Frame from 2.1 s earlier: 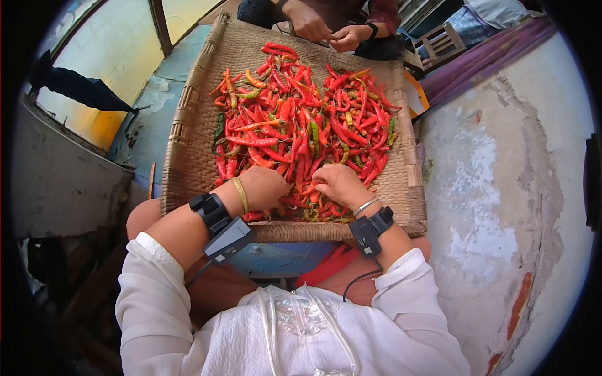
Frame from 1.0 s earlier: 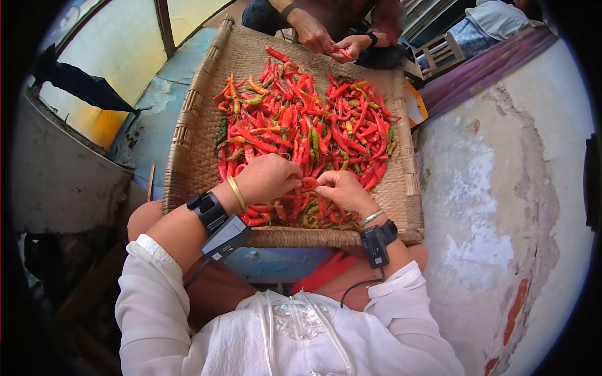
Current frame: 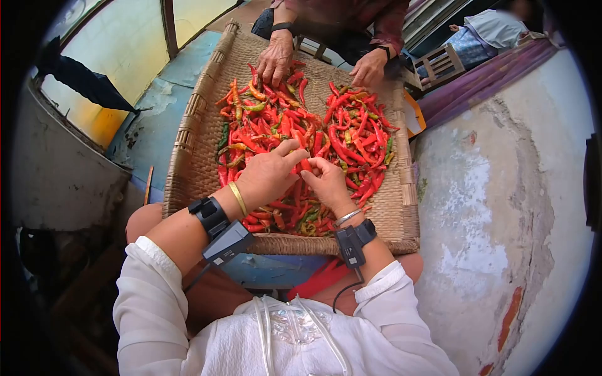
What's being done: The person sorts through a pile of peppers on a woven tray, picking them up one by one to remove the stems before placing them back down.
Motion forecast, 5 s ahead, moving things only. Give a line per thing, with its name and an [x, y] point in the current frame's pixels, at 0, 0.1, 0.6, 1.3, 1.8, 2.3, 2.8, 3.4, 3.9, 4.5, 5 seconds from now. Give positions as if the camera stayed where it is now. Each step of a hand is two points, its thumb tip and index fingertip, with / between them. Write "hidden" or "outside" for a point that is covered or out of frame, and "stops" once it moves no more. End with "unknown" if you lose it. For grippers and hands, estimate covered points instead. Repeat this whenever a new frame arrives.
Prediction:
long red pepper: [305, 164] [305, 172] [357, 142] hidden hidden hidden hidden hidden hidden hidden hidden
light green pepper: hidden hidden [303, 159] [302, 168] [343, 160] [364, 144] stops
red pepper: hidden hidden hidden hidden hidden hidden hidden hidden [305, 174] [311, 186] [345, 159]
left hand: [297, 176]/[302, 161] [297, 176]/[302, 161] [286, 181]/[277, 176] [285, 178]/[285, 166] [291, 207]/[287, 203] [280, 256]/[281, 241] [274, 261]/[274, 244] [288, 264]/[281, 243] [309, 164]/[312, 164] [309, 187]/[311, 183] [295, 159]/[291, 152]
right hand: [302, 174]/[306, 165] [304, 180]/[306, 168] [380, 154]/[377, 145] [304, 173]/[305, 163] [353, 154]/[349, 153] [343, 201]/[342, 193] [347, 249]/[347, 248] [321, 208]/[317, 197] [303, 193]/[304, 185] [314, 191]/[316, 183] [341, 177]/[342, 181]

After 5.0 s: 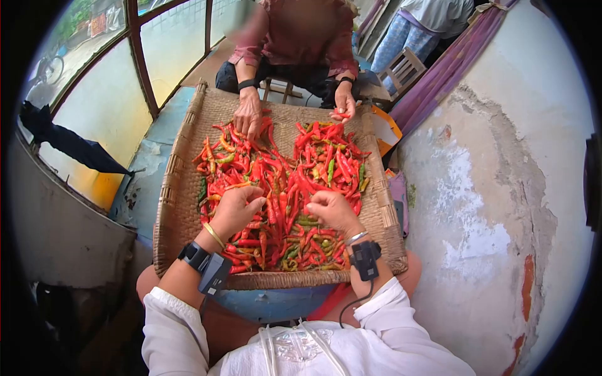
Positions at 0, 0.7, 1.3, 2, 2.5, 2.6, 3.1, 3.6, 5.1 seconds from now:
slim red pepper: hidden [268, 220] [269, 223] [309, 202] [330, 179] [338, 155] hidden hidden hidden
large orange-red pepper: hidden hidden hidden hidden hidden hidden [277, 212] [298, 189] hidden
left hand: [263, 199]/[260, 194] [263, 220]/[262, 216] [265, 222]/[261, 220] [268, 206]/[268, 202] [269, 209]/[267, 205] [269, 209]/[267, 206] [267, 209]/[266, 201] [273, 219]/[269, 223] [270, 227]/[266, 224]
right hand: [308, 207]/[311, 210] [270, 221]/[280, 213] [270, 222]/[278, 226] [310, 200]/[307, 202] [337, 170]/[330, 169] [343, 163]/[337, 163] [277, 203]/[282, 199] [320, 177]/[317, 177] [302, 185]/[297, 188]

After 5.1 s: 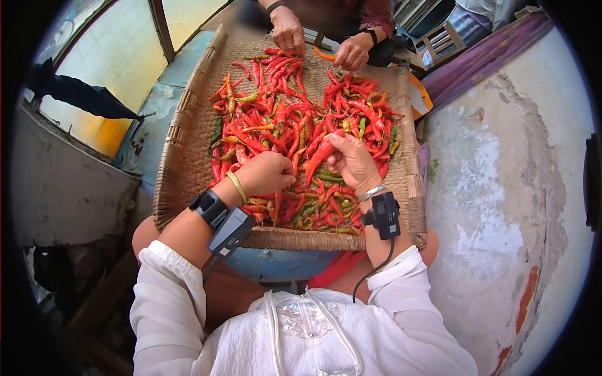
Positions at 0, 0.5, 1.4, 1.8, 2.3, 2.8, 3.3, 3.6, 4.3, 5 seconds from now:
long curved red pepper: hidden hidden [310, 173] [293, 152] [304, 146] [358, 118] [358, 118] [358, 118] hidden hidden
thin red pepper: hidden hidden hidden hidden hidden hidden [291, 164] [317, 166] [333, 123] hidden
left hand: [291, 179]/[287, 176] [287, 174]/[284, 172] [303, 177]/[313, 153] [310, 161]/[310, 157] [293, 149]/[292, 159] [297, 168]/[283, 177] [289, 177]/[272, 173] [285, 186]/[275, 182] [296, 179]/[281, 174] [298, 186]/[283, 181]
right hand: [335, 135]/[329, 138] [318, 178]/[311, 169] [326, 168]/[323, 163] [322, 159]/[326, 145] [325, 159]/[320, 168] [324, 149]/[320, 146] [293, 175]/[298, 157] [322, 172]/[322, 162] [338, 138]/[338, 130] [304, 169]/[300, 167]

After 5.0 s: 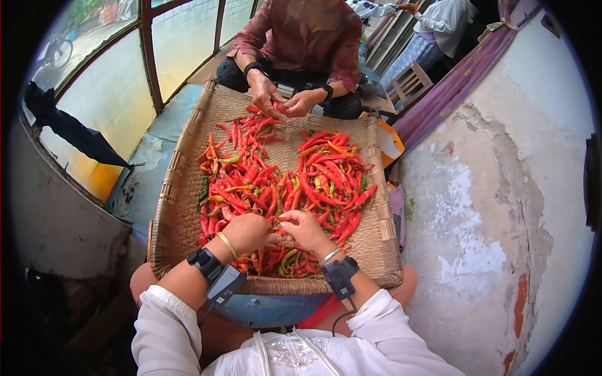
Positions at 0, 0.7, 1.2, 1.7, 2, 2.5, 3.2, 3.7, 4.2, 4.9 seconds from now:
small orange pepper: [278, 221] [319, 181] hidden hidden hidden hidden hidden hidden hidden hidden
short red pepper: hidden hidden hidden [268, 241] [281, 224] [338, 183] hidden hidden hidden hidden
glossy red pepper: hidden hidden hidden hidden hidden hidden [266, 224] [288, 202] [333, 171] [333, 171]
left hand: [277, 239]/[264, 235] [267, 227]/[259, 221] [250, 226]/[246, 222] [267, 223]/[265, 220] [276, 215]/[272, 213] [279, 216]/[272, 225] [262, 192]/[269, 199] [258, 191]/[258, 187] [256, 231]/[254, 219] [256, 231]/[256, 226]
right hand: [282, 224]/[278, 222] [314, 191]/[310, 185] [261, 252]/[259, 240] [263, 258]/[256, 248] [288, 232]/[279, 224] [341, 188]/[343, 182] [268, 241]/[264, 236] [292, 219]/[293, 224] [283, 229]/[283, 222] [278, 255]/[279, 246]

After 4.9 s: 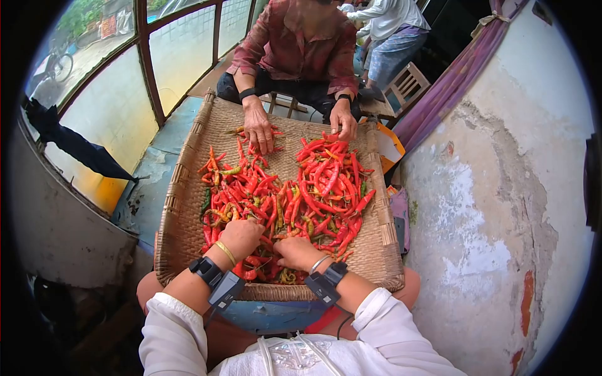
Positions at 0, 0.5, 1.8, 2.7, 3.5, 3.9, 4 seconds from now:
tapered red pepper: hidden [266, 244] [287, 231] hidden hidden hidden hidden
red pepper: hidden hidden hidden hidden [261, 252] [273, 240] [272, 240]
left hand: [258, 239]/[257, 235] [257, 247]/[255, 240] [281, 248]/[274, 241] [261, 251]/[260, 247] [252, 262]/[252, 259] [269, 243]/[273, 234] [269, 236]/[273, 224]
right hand: [280, 262]/[281, 253] [273, 258]/[276, 252] [298, 217]/[296, 217] [298, 217]/[294, 214] [265, 260]/[262, 262] [268, 249]/[266, 243] [274, 241]/[273, 242]

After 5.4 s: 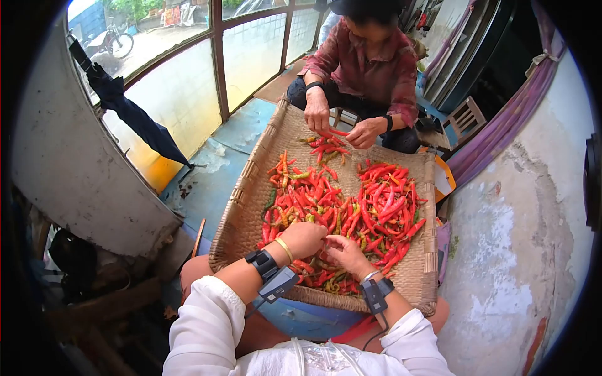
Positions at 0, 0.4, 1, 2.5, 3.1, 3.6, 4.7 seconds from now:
red pepper: [325, 243] [329, 241] [367, 217] hidden hidden hidden hidden
orange-red pepper: hidden hidden hidden [327, 242] [341, 237] hidden hidden
left hand: [321, 242]/[320, 238] [327, 249]/[322, 245] [308, 231]/[300, 224] [320, 230]/[312, 228] [336, 248]/[335, 238] [319, 229]/[312, 223] [334, 249]/[346, 225]
right hand: [326, 248]/[323, 241] [329, 245]/[330, 237] [381, 222]/[374, 221] [339, 238]/[336, 239] [353, 233]/[348, 231] [412, 219]/[406, 216] [331, 243]/[326, 244]

